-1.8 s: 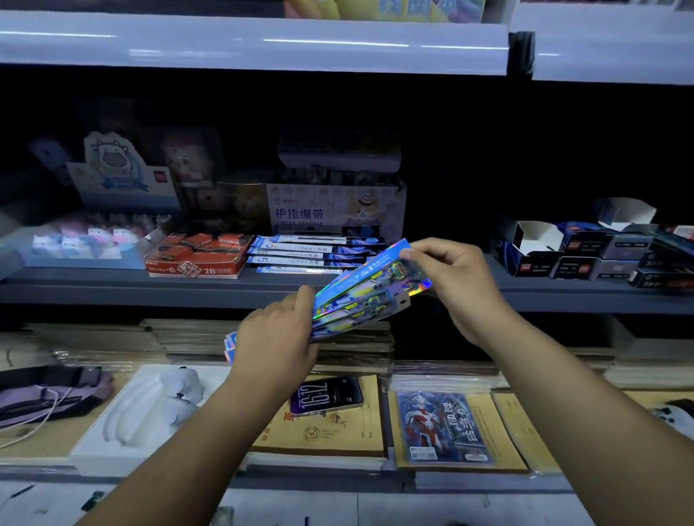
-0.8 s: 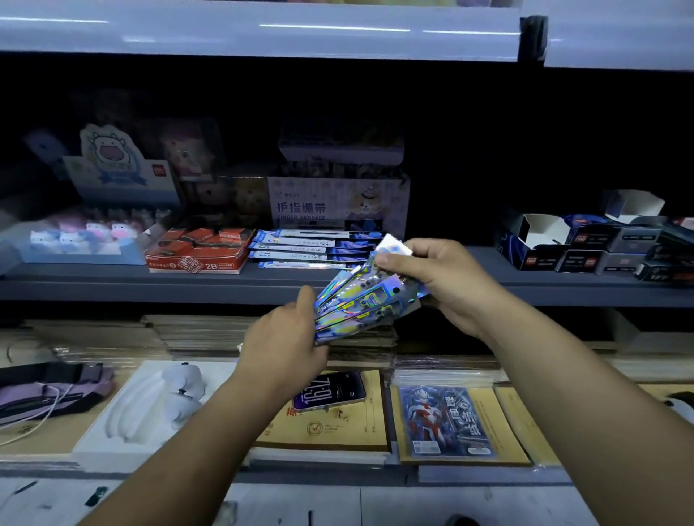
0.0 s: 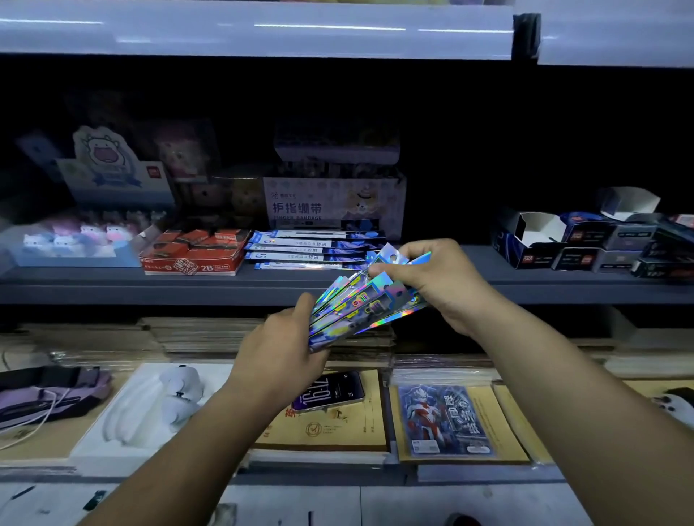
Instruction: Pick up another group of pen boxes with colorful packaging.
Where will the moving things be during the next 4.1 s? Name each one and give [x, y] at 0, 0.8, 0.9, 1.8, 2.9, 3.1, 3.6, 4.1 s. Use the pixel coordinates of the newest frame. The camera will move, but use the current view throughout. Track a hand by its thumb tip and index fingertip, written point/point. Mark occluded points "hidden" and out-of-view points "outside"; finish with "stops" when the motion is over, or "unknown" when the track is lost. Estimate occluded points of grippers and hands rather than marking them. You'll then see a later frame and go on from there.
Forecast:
bunch of holographic pen packs: [347, 304] [342, 293] [341, 292] [332, 302] [299, 313] [293, 314] [293, 321] [309, 332]
single holographic pen pack: hidden [388, 250] [380, 249] [327, 281] [332, 304] [328, 307] [357, 262] [328, 304]
left hand: [330, 338]/[313, 315] [314, 331]/[302, 315] [314, 327]/[301, 314] [325, 330]/[306, 323] [349, 311]/[334, 312] [345, 316]/[338, 313] [335, 333]/[316, 330] [354, 327]/[329, 316]
right hand: [366, 269]/[393, 276] [403, 239]/[399, 241] [406, 236]/[402, 238] [380, 269]/[375, 258] [327, 257]/[330, 249] [328, 261]/[329, 265] [383, 215]/[383, 215] [367, 235]/[366, 236]

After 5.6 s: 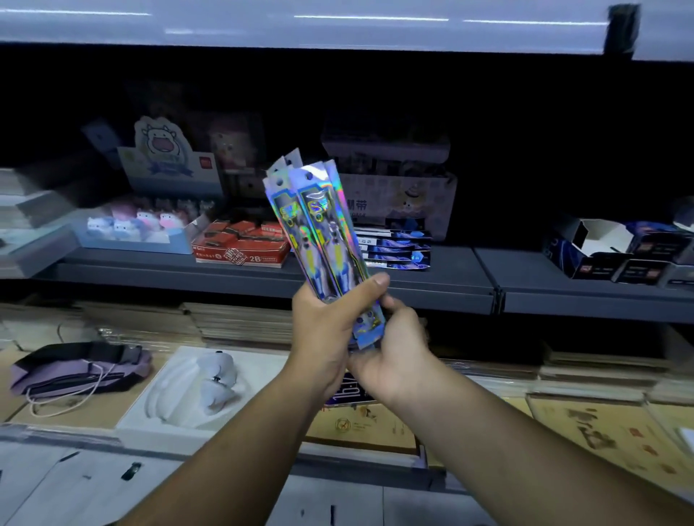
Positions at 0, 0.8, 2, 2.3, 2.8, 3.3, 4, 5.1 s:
bunch of holographic pen packs: [323, 249] [389, 308] [379, 315] [377, 317] [415, 315] [529, 302] [634, 260] [575, 269]
left hand: [390, 282]/[372, 278] [420, 361]/[403, 337] [409, 375]/[391, 351] [411, 370]/[392, 353] [453, 380]/[448, 364] [603, 360]/[570, 352] [638, 293]/[627, 281] [614, 315]/[593, 317]
right hand: [372, 300]/[343, 295] [380, 244]/[383, 248] [421, 232]/[401, 228] [405, 240]/[391, 238] [390, 278]/[376, 282] [507, 249]/[494, 257] outside outside

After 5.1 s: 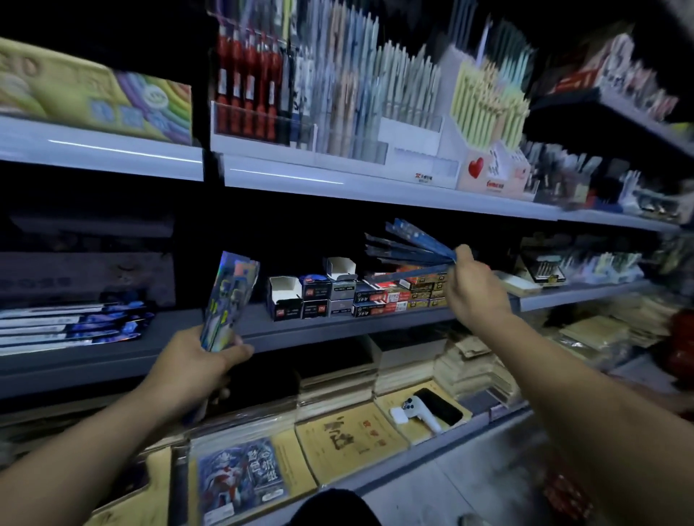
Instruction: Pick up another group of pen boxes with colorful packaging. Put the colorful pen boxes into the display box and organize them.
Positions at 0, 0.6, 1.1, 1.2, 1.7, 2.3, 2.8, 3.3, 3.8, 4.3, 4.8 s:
bunch of holographic pen packs: [222, 320] [126, 373] [40, 414] [22, 423] outside outside [9, 395] [27, 436] [55, 450] [92, 406] [120, 361]
bunch of holographic pen packs: [414, 249] [96, 470] [12, 502] outside outside hidden hidden hidden hidden hidden hidden
left hand: [252, 348]/[237, 352] [156, 382]/[182, 407] unknown
right hand: [455, 269]/[458, 267] [164, 375]/[160, 372] unknown

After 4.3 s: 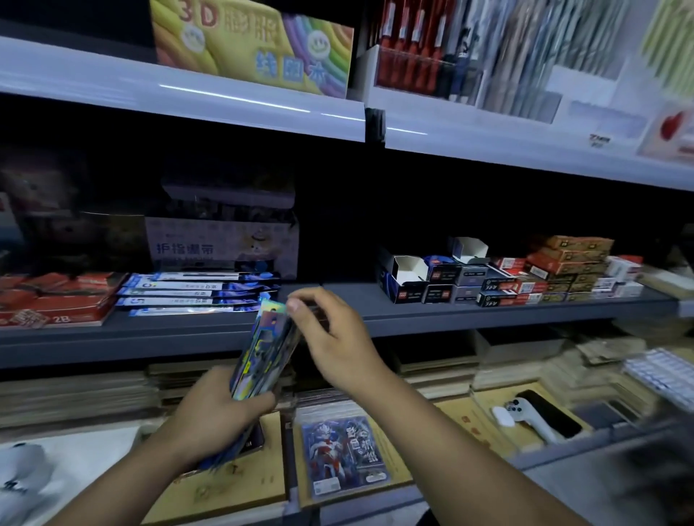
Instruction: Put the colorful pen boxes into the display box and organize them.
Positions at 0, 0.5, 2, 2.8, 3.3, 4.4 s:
bunch of holographic pen packs: [255, 374] [277, 333] [239, 249] [129, 386] [157, 399] [169, 413]
dark blue pen display box with white flap: hidden hidden [350, 296] [208, 403] [212, 443] [221, 463]
left hand: [272, 402]/[257, 412] [300, 358]/[283, 353] [287, 288]/[264, 292] [191, 414]/[186, 393] [204, 440]/[205, 404] [214, 456]/[214, 419]
right hand: [291, 302]/[286, 303] [350, 292]/[350, 270] [402, 301]/[376, 248] [219, 401]/[226, 359] [204, 357]/[218, 285] [211, 373]/[223, 363]

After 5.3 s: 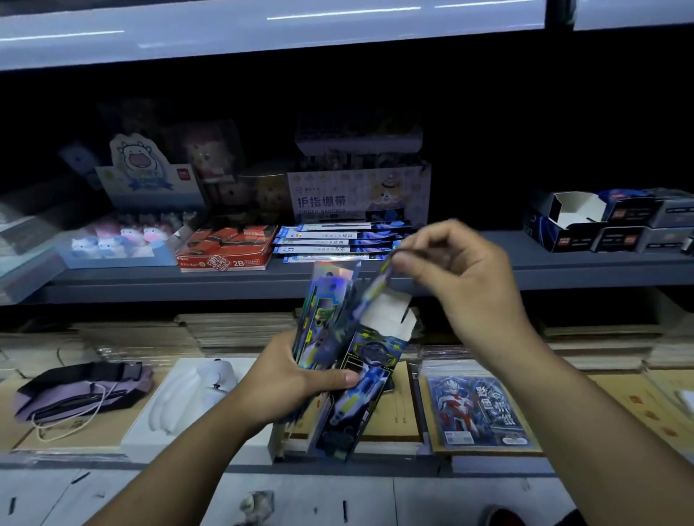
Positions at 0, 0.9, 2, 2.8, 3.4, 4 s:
bunch of holographic pen packs: [317, 336] [318, 335] [317, 361] [312, 356] [306, 336] [318, 347]
dark blue pen display box with white flap: [361, 385] [344, 372] [348, 403] [347, 394] [338, 367] [344, 394]
single holographic pen pack: [360, 306] [372, 334] hidden hidden hidden hidden
single holographic pen pack: hidden hidden [354, 326] [441, 242] [418, 276] hidden
left hand: [353, 379]/[349, 353] [346, 369]/[335, 335] [344, 402]/[340, 366] [338, 395]/[337, 363] [334, 370]/[321, 344] [341, 392]/[335, 351]
right hand: [395, 263]/[412, 256] [379, 306]/[406, 321] [403, 278]/[403, 277] [462, 236]/[465, 236] [435, 264]/[439, 267] [375, 315]/[368, 297]

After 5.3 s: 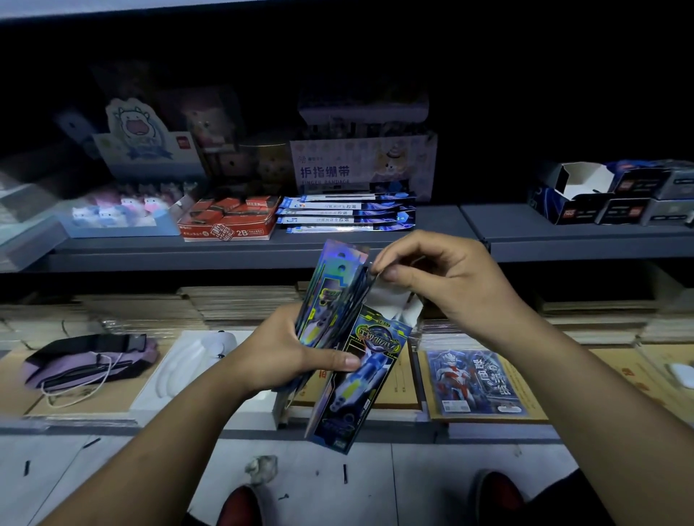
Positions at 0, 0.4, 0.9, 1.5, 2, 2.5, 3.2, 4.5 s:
bunch of holographic pen packs: [323, 317] [325, 317] [311, 306] [313, 300] [316, 301] [326, 326] [325, 327] [310, 306]
dark blue pen display box with white flap: [361, 374] [354, 369] [345, 350] [344, 332] [343, 339] [353, 369] [362, 378] [342, 344]
single holographic pen pack: [345, 325] [361, 304] [432, 237] [401, 273] hidden hidden hidden hidden
single holographic pen pack: hidden hidden hidden hidden hidden [346, 331] [369, 302] [425, 244]
left hand: [353, 362]/[354, 332] [349, 363]/[345, 326] [341, 346]/[333, 316] [341, 336]/[330, 303] [341, 340]/[330, 307] [350, 366]/[346, 332] [353, 370]/[350, 339] [336, 342]/[330, 314]
right hand: [388, 276]/[380, 268] [404, 255]/[411, 234] [446, 215]/[458, 214] [404, 256]/[416, 257] [391, 272]/[396, 273] [382, 292]/[377, 286] [395, 283]/[396, 240] [465, 216]/[482, 217]

